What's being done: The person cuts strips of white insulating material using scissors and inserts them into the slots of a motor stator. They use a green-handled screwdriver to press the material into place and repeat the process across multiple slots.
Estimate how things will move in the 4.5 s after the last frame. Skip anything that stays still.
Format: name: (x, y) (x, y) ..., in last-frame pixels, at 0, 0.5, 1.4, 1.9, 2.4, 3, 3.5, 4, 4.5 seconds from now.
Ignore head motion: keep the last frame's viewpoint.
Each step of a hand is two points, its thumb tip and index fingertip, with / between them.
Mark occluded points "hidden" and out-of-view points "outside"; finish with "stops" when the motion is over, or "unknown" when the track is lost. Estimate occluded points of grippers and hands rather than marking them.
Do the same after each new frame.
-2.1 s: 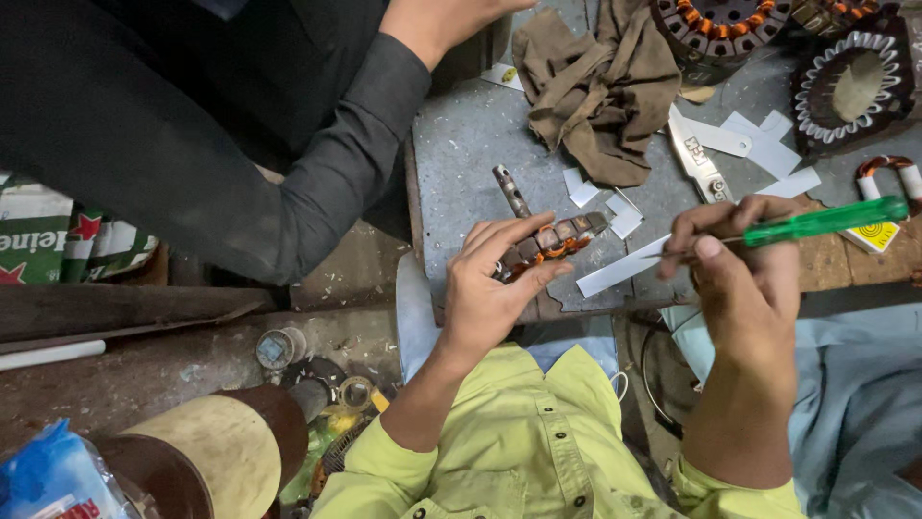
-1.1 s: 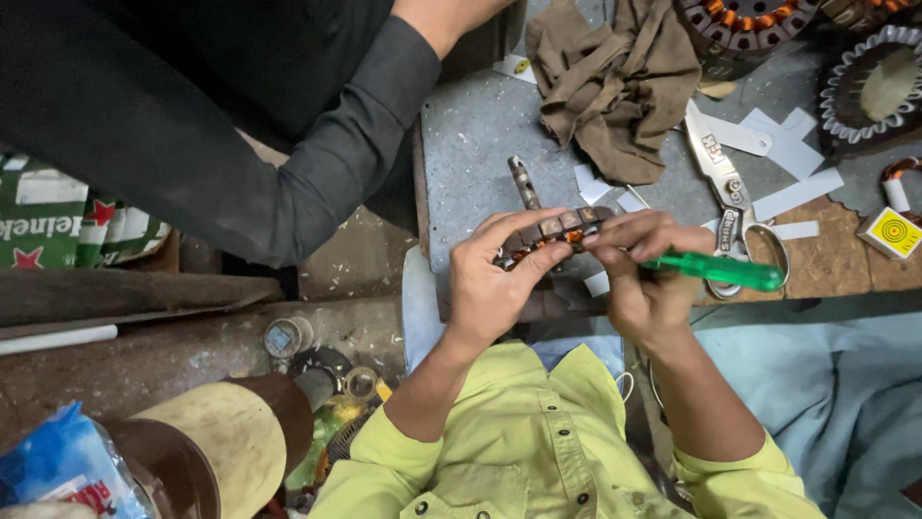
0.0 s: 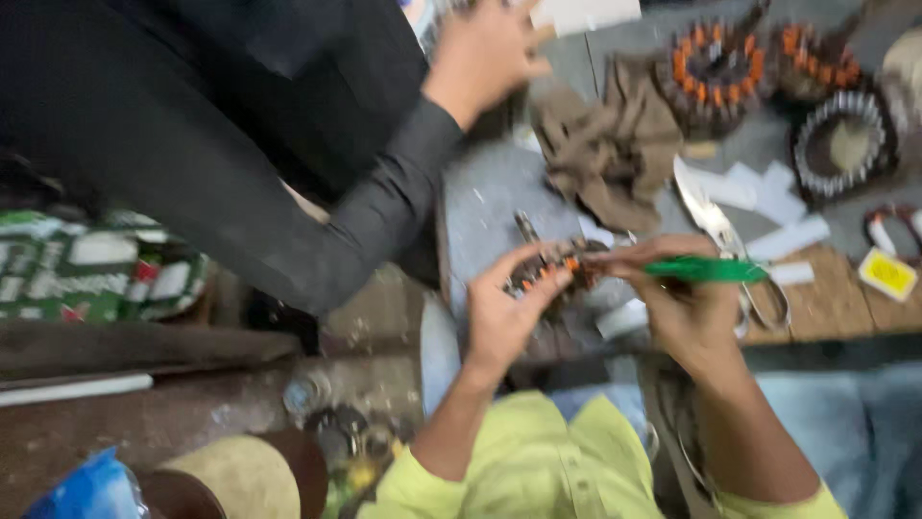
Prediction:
green-handled screwdriver: (677, 268) (636, 188) (648, 219) stops
large metal scissors: (723, 235) (723, 235) (739, 243) (761, 272) (882, 342) (671, 432) (652, 400) (662, 398) (647, 402)
long white insulation strip: (756, 251) (756, 251) (756, 251) (732, 276) (741, 277) (726, 271) (719, 277) (723, 274) (715, 276)
left hand: (564, 276)/(554, 248) (554, 243)/(552, 223) (572, 383)/(578, 373) (597, 372)/(607, 336) (614, 368)/(619, 348) (622, 333)/(620, 310) (622, 327)/(611, 299) (624, 325)/(623, 308) (618, 330)/(608, 296)
right hand: (629, 259)/(644, 246) (648, 206)/(659, 188) (731, 325)/(750, 287) (763, 346)/(804, 323) (776, 388)/(844, 349) (666, 512)/(666, 417) (639, 462)/(641, 383) (650, 450)/(644, 423) (638, 471)/(636, 387)

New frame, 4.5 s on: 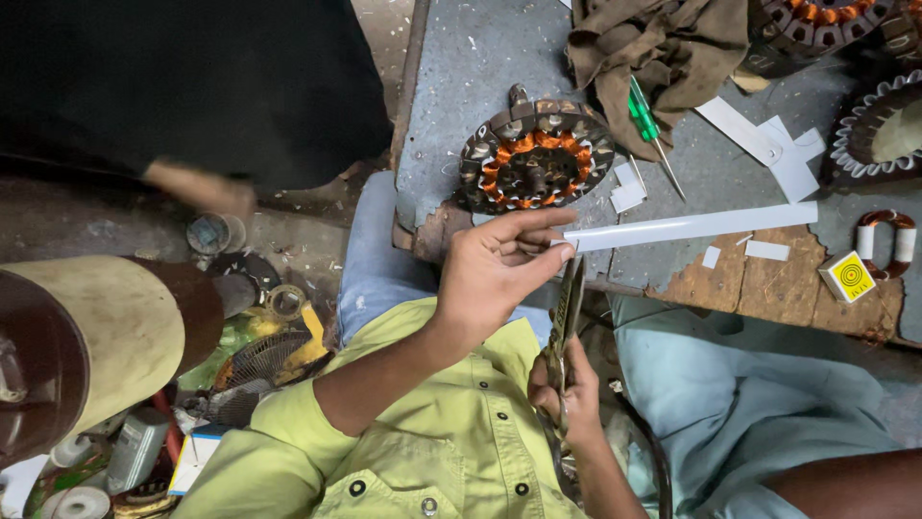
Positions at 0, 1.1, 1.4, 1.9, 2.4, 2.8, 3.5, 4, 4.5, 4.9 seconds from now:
motor stator with copper windings and shaft: (537, 156) (537, 156) (537, 156) (526, 162) (534, 215) (532, 223) (527, 222) (529, 226) (528, 230) (523, 250)
large metal scissors: (562, 334) (728, 190) (725, 199) stops
small white insulation piece: (566, 247) (559, 279) (589, 281) (632, 257) (568, 246) (551, 243) (549, 241) (548, 246) hidden hidden
left hand: (564, 255)/(568, 214) (544, 279)/(556, 258) (573, 291)/(587, 259) (528, 164)/(533, 120) (522, 245)/(530, 186) (526, 257)/(536, 197) (528, 246)/(542, 200) (523, 250)/(540, 202) (518, 258)/(539, 209) (540, 287)/(536, 195)
right hand: (528, 393)/(555, 316) (701, 260)/(728, 226) (596, 293)/(608, 281) (633, 273)/(652, 252) (568, 258)/(575, 255) (557, 253)/(568, 245) (551, 258)/(546, 245) (564, 277)/(548, 240) (561, 275)/(546, 246) (536, 259)/(565, 220)

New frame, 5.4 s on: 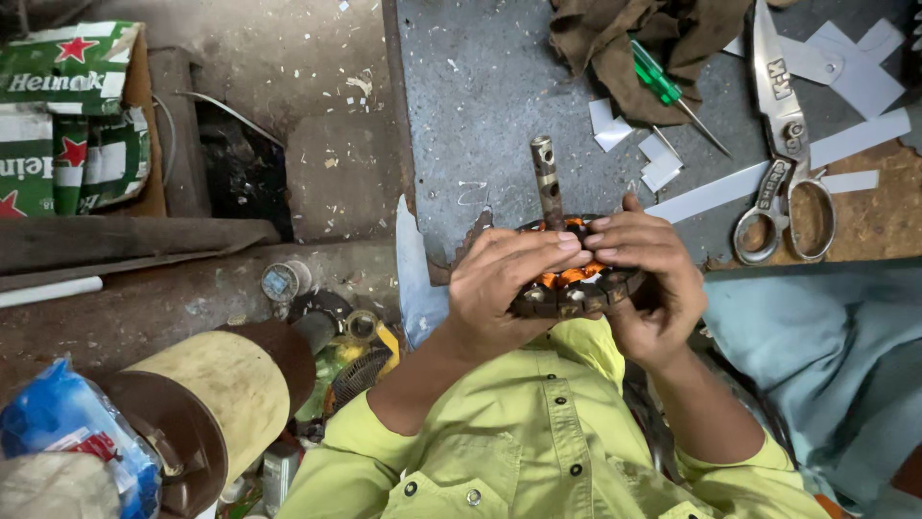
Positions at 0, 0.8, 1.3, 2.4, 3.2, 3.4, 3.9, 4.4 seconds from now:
motor stator with copper windings and shaft: (572, 280) (568, 219) (570, 214) (575, 213) (567, 215) (561, 195) (551, 178) (564, 188)
green-handled screwdriver: (674, 97) (705, 87) (837, 204) (704, 288) (703, 292) (711, 242) (706, 81) (698, 95)
left hand: (592, 306)/(568, 250) (580, 252)/(568, 187) (585, 246)/(570, 184) (583, 239)/(573, 189) (582, 231)/(571, 192) (566, 205)/(554, 166) (552, 162)/(525, 105) (602, 296)/(613, 265)
right hand: (597, 279)/(611, 253) (714, 132)/(737, 118) (758, 207)/(819, 175) (635, 235)/(685, 248) (654, 254)/(681, 250) (658, 201)/(695, 191) (700, 113)/(720, 58) (755, 234)/(791, 193)

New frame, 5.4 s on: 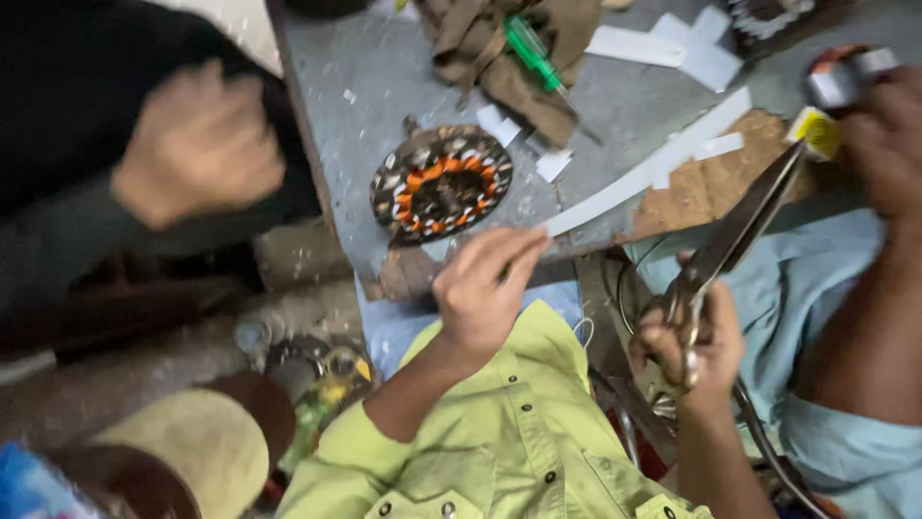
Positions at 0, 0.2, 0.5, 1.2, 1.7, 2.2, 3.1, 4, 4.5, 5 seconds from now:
large metal scissors: (702, 274) (615, 327) (599, 325) (596, 293) (586, 297) (591, 307) (649, 130) (635, 119) stops
long white insulation strip: (651, 170) (645, 159) (648, 166) (643, 155) (628, 157) stops
small white insulation piece: hidden hidden hidden hidden (540, 221) (537, 229) (514, 274) (537, 262) (537, 260) (570, 224)
left hand: (541, 246)/(533, 218) (545, 233)/(542, 206) (547, 235)/(541, 207) (544, 226)/(547, 200) (540, 227)/(530, 188) (540, 237)/(529, 197) (505, 275)/(511, 257) (401, 209)/(341, 169) (398, 180)/(382, 145) (434, 214)/(418, 171)
right hand: (648, 332)/(685, 268) (592, 372)/(620, 304) (588, 385)/(583, 296) (570, 344)/(578, 303) (559, 359)/(562, 276) (565, 360)/(567, 276) (609, 189)/(664, 110) (544, 271)/(546, 259) (547, 267)/(547, 256) (571, 236)/(582, 206)

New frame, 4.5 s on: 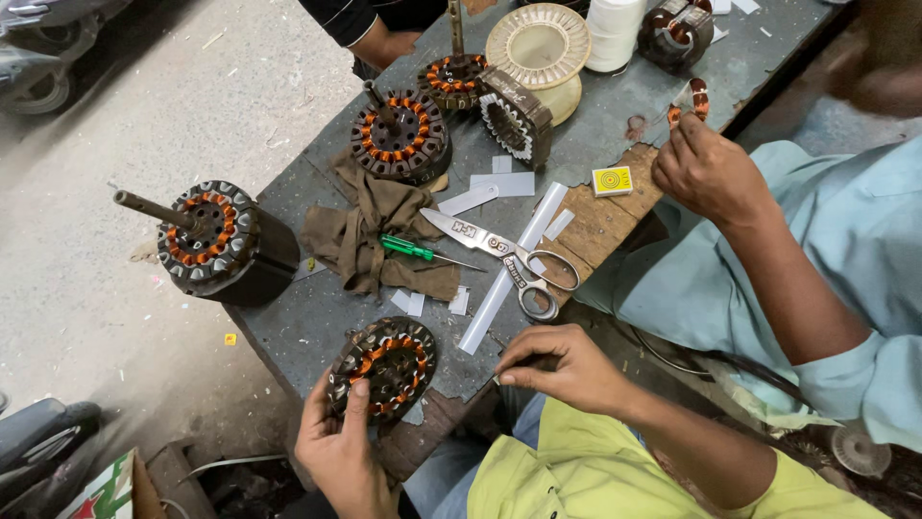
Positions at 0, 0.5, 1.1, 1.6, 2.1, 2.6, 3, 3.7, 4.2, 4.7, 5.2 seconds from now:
motor stator with copper windings and shaft: (383, 371) (399, 363) (409, 392) (413, 385) (418, 382) (426, 387) (425, 386) (448, 411) (453, 410) (422, 377) (424, 383)
small white insulation piece: (496, 379) (502, 337) (433, 382) (430, 383) (433, 378) (432, 386) hidden hidden hidden hidden hidden
left hand: (361, 383)/(340, 365) (398, 392)/(372, 368) (432, 418)/(380, 389) (428, 397)/(401, 374) (431, 393)/(404, 370) (442, 405)/(410, 374) (443, 405)/(411, 374) (470, 419)/(429, 400) (463, 425)/(415, 404) (428, 402)/(383, 377) (430, 400)/(401, 379)
right hand: (506, 380)/(501, 371) (508, 346)/(501, 321) (451, 382)/(434, 384) (444, 381)/(432, 384) (457, 377)/(430, 385) (457, 385)/(424, 392) (469, 380)/(431, 386) (453, 404)/(447, 371) (459, 405)/(456, 375) (439, 370)/(439, 359) (444, 369)/(442, 374)

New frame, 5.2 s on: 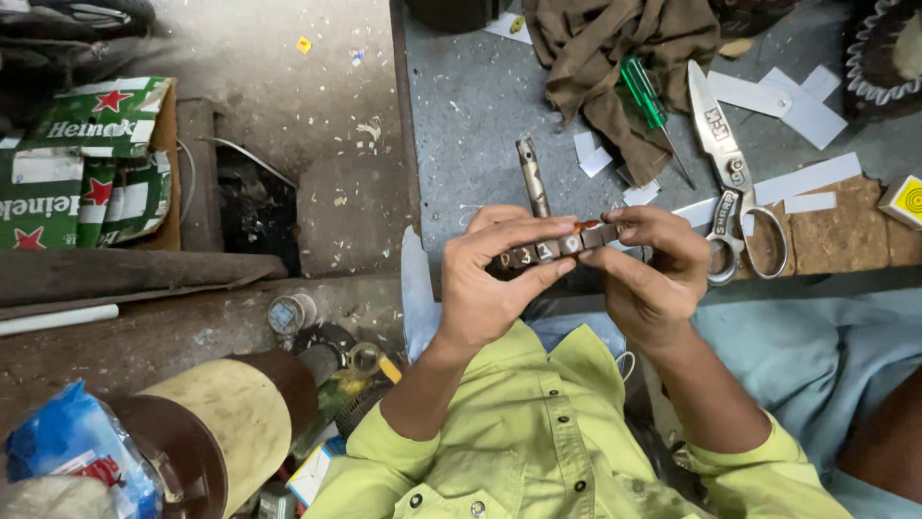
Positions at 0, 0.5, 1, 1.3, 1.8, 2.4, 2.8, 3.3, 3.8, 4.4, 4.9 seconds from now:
motor stator with copper windings and shaft: (562, 245) (543, 207) stops
large metal scissors: (733, 170) (733, 170) (750, 178) (804, 240) (700, 362) (643, 339) (641, 335) (640, 340) (636, 337) (759, 196) (732, 167)
long white insulation strip: (723, 203) (723, 203) (733, 213) (711, 226) (752, 216) (729, 228) (723, 205) stops
small white insulation piece: hidden hidden hidden hidden hidden hidden hidden (627, 259) (622, 257) (634, 299) (638, 295)
left hand: (566, 266)/(563, 228) (540, 205)/(515, 162) (612, 305)/(623, 240) (608, 306)/(616, 288) (640, 271)/(628, 236) (627, 263)/(618, 234) (626, 265)/(626, 244) (626, 264)/(622, 225) (624, 266)/(617, 228) (625, 298)/(636, 283) (628, 307)/(637, 276)
right hand: (585, 247)/(592, 253) (732, 228)/(739, 199) (742, 258)/(780, 199) (775, 299)/(827, 235) (658, 397)/(688, 354) (627, 400)/(630, 315) (619, 385)/(634, 319) (627, 401)/(625, 354) (610, 387)/(628, 314) (708, 250)/(779, 180) (657, 302)/(668, 279)

